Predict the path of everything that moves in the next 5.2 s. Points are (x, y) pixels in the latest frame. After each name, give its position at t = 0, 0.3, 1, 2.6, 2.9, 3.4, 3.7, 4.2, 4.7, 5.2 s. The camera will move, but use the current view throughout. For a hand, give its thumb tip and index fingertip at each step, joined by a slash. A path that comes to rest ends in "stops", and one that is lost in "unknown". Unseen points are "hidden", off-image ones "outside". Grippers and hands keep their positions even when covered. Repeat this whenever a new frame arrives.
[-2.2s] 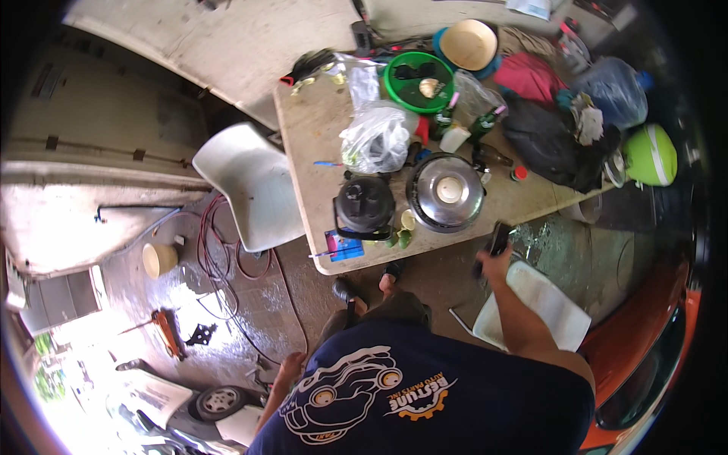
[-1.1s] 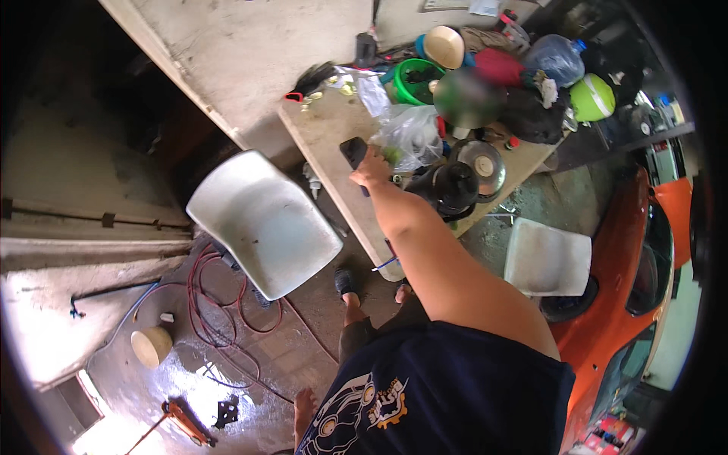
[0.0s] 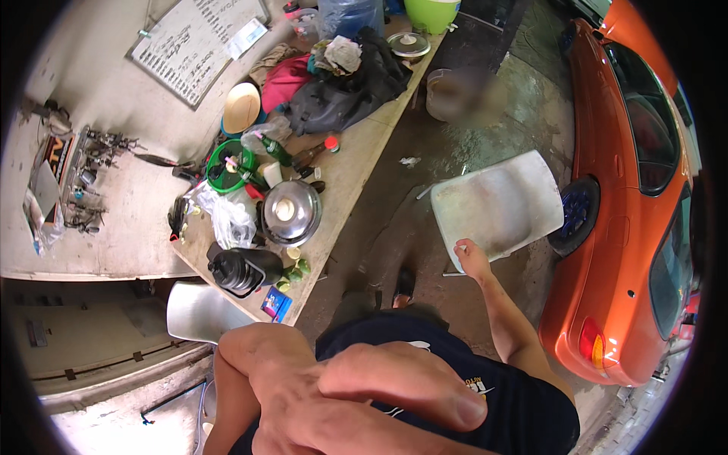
red circuit tester with coiled black cable: hidden hidden hidden hidden hidden hidden hidden (344, 115) (359, 112) (371, 95)
left hand: outside (270, 155)/(503, 221) (399, 104)/(396, 103) (373, 111)/(366, 112) (372, 101)/(339, 84) (384, 107)/(372, 127) (382, 97)/(369, 126) (382, 90)/(364, 120) (364, 93)/(355, 109) (349, 108)/(323, 118)
right hand: (451, 251)/(454, 248) (421, 253)/(421, 247) (369, 80)/(361, 70) (354, 86)/(349, 76) (385, 95)/(383, 99) (347, 101)/(347, 101) (348, 118)/(343, 115) (349, 117)/(352, 119) (371, 111)/(369, 113) (380, 93)/(382, 93)

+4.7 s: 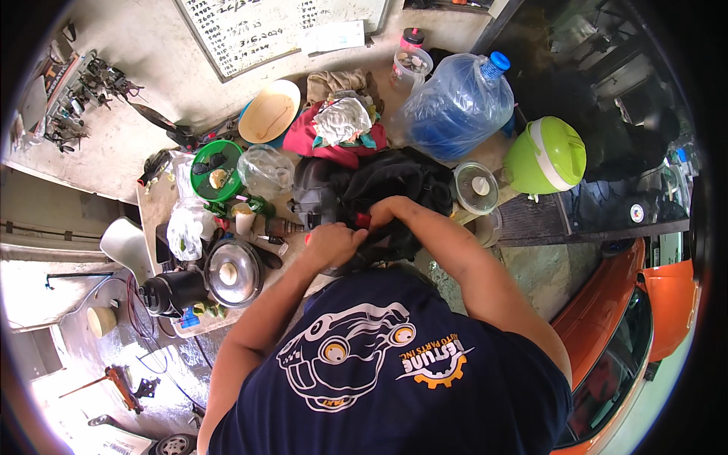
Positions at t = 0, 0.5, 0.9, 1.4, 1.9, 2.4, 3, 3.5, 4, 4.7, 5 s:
black backpack: (373, 205) (376, 205) (365, 210) (357, 215) (351, 212) (361, 208) (382, 213) stops
red circuit tester with coiled black cable: (363, 221) (389, 212) (387, 188) (360, 141) (399, 145) (498, 159) (523, 175) (499, 175) (496, 168) (484, 165) (488, 172)
left hand: (368, 241)/(352, 239) (346, 234)/(319, 214) (342, 255)/(330, 215) (342, 227)/(336, 205) (370, 212)/(366, 199) (355, 237)/(353, 230) (395, 220)/(399, 233) (395, 205)/(376, 204) (380, 182)/(364, 185) (399, 217)/(429, 203) (405, 222)/(417, 205)
right hand: (372, 234)/(373, 226) (398, 220)/(401, 218) (386, 205)/(387, 193) (340, 145)/(346, 145) (400, 128)/(391, 133) (500, 146)/(479, 153) (539, 167)/(508, 169) (512, 167)/(478, 177) (513, 156)/(482, 164) (503, 148)/(474, 159) (503, 157)/(475, 168)

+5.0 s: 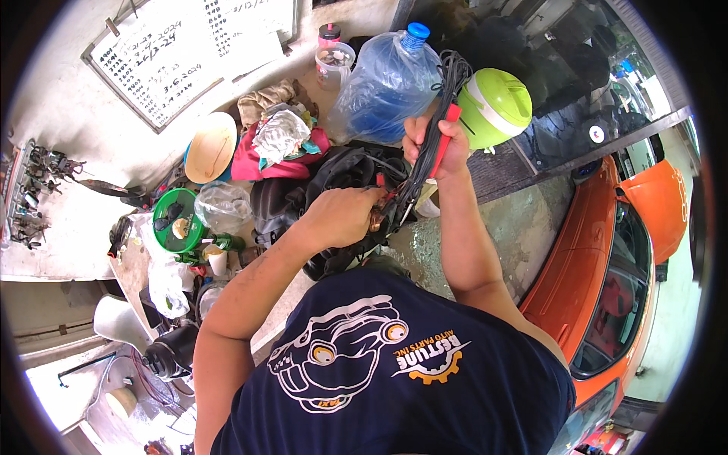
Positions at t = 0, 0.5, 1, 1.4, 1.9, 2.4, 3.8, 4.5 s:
black backpack: (336, 188) (336, 188) (340, 209) stops
red circuit tester with coiled black cable: (438, 141) (421, 155) (432, 153) (370, 173) (276, 170) (278, 191) (289, 203) (262, 205)
left hand: (370, 215)/(377, 194) (358, 209)/(354, 199) (329, 211)/(327, 200) (307, 159)/(341, 154) (248, 107)/(286, 106) (262, 139)/(271, 142) (272, 155)/(286, 134) (258, 123)/(276, 133)
right hand: (448, 122)/(423, 141) (426, 138)/(409, 158) (440, 132)/(417, 146) (359, 184)/(358, 151) (336, 118)/(330, 110) (284, 152)/(289, 148) (289, 159)/(296, 155) (277, 139)/(271, 131)

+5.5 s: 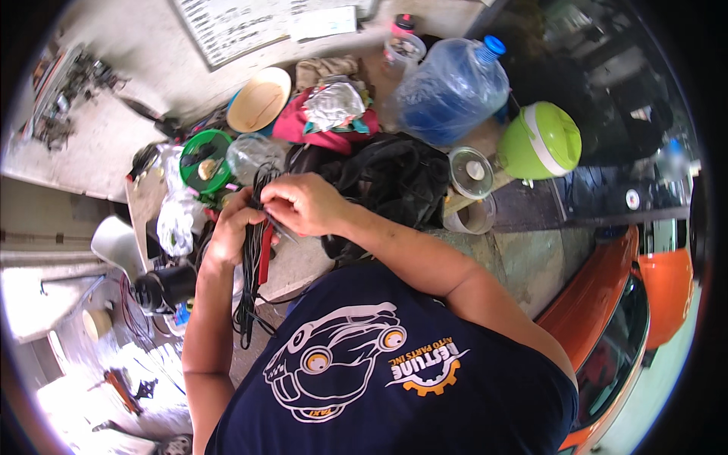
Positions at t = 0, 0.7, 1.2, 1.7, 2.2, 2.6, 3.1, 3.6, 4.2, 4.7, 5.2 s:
red circuit tester with coiled black cable: (260, 245) (269, 258) (292, 286) (265, 364) (226, 372) (248, 358) (235, 361) (231, 385) (223, 384) (227, 373) (241, 369)
thin black wire tie: (279, 225) (286, 228) (287, 254) (320, 254) (284, 251) (277, 262) stops
left hand: (259, 216)/(269, 192) (266, 215)/(267, 197) (268, 255)/(263, 240) (222, 349)/(226, 329) (197, 378)/(200, 363) (231, 358)/(234, 346) (240, 360)/(214, 353) (200, 380)/(206, 354) (185, 372)/(195, 344) (187, 351)/(204, 337) (200, 343)/(208, 334)
right hand: (269, 208)/(269, 203) (273, 218)/(275, 212) (272, 250)/(272, 251) (321, 246)/(316, 249) (304, 250)/(300, 243) (272, 379)/(243, 363) (225, 361)/(226, 351) (266, 389)/(267, 386) (197, 364)/(195, 357) (199, 353)/(204, 348) (214, 333)/(205, 333)

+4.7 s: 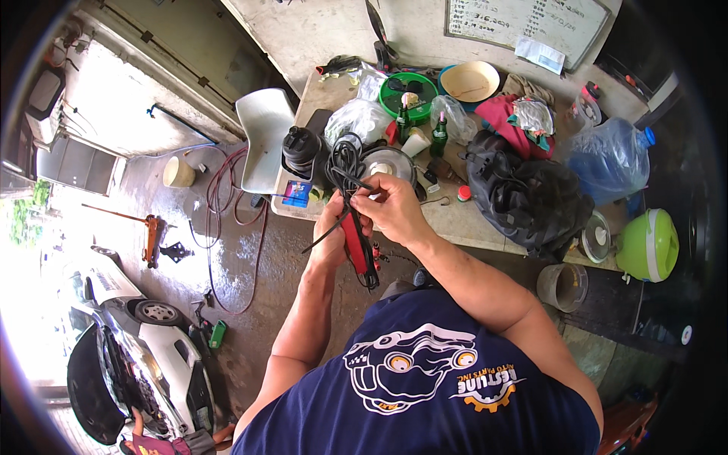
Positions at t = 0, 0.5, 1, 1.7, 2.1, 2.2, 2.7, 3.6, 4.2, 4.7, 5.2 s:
red circuit tester with coiled black cable: (355, 239) (363, 249) (349, 257) (361, 240) (364, 244) (363, 243) (362, 243) (332, 245) (338, 287) (273, 253) (471, 207)
thin black wire tie: (329, 231) hidden hidden hidden hidden hidden hidden (312, 224) (367, 254) hidden hidden
left hand: (332, 194)/(360, 194) (359, 191)/(370, 192) (344, 203)/(352, 198) (364, 192)/(367, 192) (370, 198)/(373, 197) (369, 197)/(373, 196) (361, 195)/(369, 197) (321, 199)/(336, 202) (327, 250)/(363, 257) (247, 226)/(267, 222) (472, 166)/(479, 164)
right hand: (352, 199)/(358, 199) (375, 196)/(371, 187) (357, 204)/(346, 196) (380, 192)/(379, 190) (379, 195)/(378, 193) (378, 195)/(377, 193) (371, 194)/(370, 189) (336, 204)/(336, 202) (378, 268)/(373, 264) (439, 218)/(439, 216) (449, 260)/(448, 257)

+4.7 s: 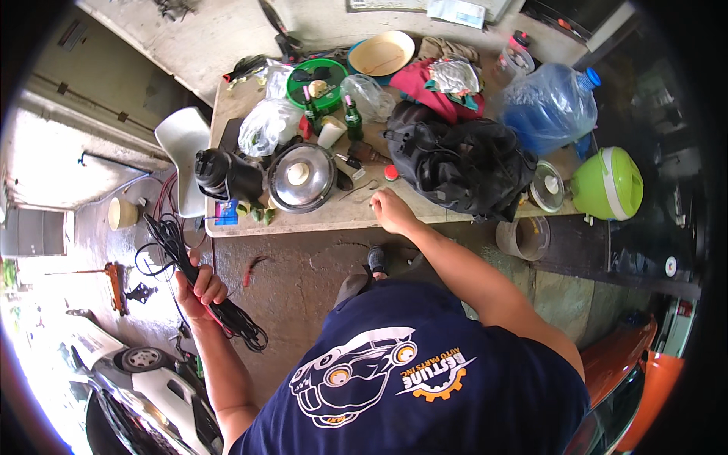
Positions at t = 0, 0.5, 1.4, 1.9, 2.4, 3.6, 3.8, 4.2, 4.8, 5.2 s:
red circuit tester with coiled black cable: (205, 290) (367, 220) (611, 336) (601, 369) (635, 346) (682, 280) (683, 273) (683, 271) (687, 287) (685, 301)
left hand: (173, 270)/(192, 261) (348, 180)/(369, 166) (620, 351)/(623, 348) (603, 375)/(602, 375) (632, 349)/(631, 350) (678, 259)/(677, 261) (679, 255)/(678, 259) (678, 266)/(677, 265) (681, 278)/(681, 277) (682, 302)/(682, 303)
right hand: (372, 205)/(372, 202) (394, 244)/(392, 240) (595, 339)/(593, 323) (587, 385)/(585, 372) (620, 388)/(620, 381) (672, 337)/(674, 332) (673, 333)/(673, 329) (673, 338)/(675, 336) (671, 341)/(670, 345) (675, 327)/(674, 329)

